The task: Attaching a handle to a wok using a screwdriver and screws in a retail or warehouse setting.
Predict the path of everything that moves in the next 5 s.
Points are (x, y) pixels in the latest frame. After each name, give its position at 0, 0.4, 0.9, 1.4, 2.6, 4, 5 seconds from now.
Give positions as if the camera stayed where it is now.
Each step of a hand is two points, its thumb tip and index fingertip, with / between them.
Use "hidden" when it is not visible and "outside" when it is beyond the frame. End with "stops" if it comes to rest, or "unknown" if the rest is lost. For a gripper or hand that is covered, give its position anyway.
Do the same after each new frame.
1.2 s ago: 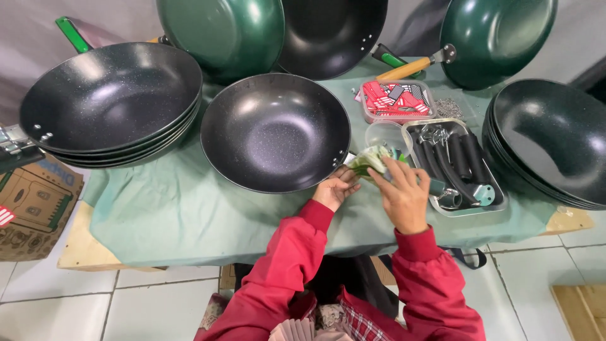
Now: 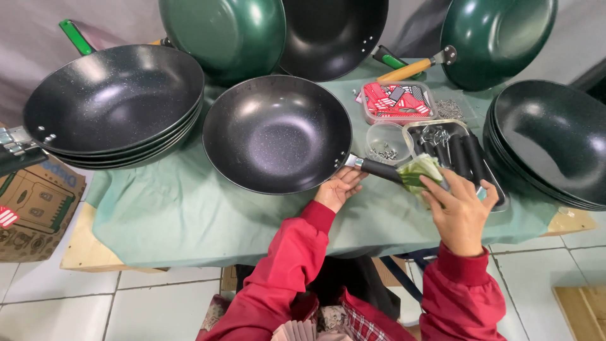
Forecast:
green and white patterned cloth: (420, 174) (373, 163) (401, 166) (402, 170) (389, 166) (417, 176) (433, 185)
right hand: (425, 186)/(423, 179) (381, 176)/(368, 174) (401, 182)/(404, 171) (402, 186)/(403, 170) (395, 185)/(392, 174) (418, 192)/(419, 184) (435, 203)/(437, 183)

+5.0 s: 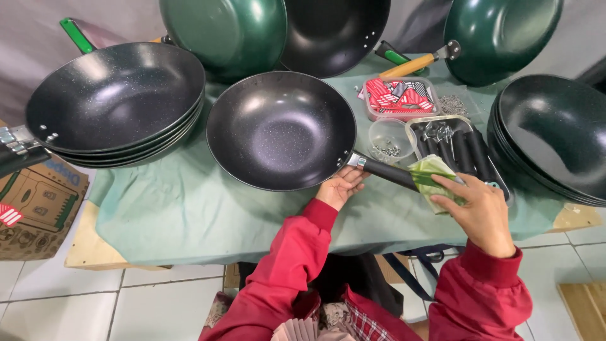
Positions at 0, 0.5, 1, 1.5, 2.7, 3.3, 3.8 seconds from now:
green and white patterned cloth: (433, 179) (366, 156) (427, 176) (366, 158) (406, 214) stops
left hand: (350, 185)/(359, 162) (347, 186)/(357, 165) (349, 187)/(360, 161) (350, 187)/(354, 168) (381, 170)/(385, 172) (383, 165)/(386, 169) (384, 164)/(386, 167)
right hand: (434, 197)/(436, 178) (367, 173)/(366, 158) (430, 196)/(430, 180) (377, 170)/(364, 167) (430, 197)/(443, 181) (434, 187)/(433, 178) (428, 194)/(433, 176)

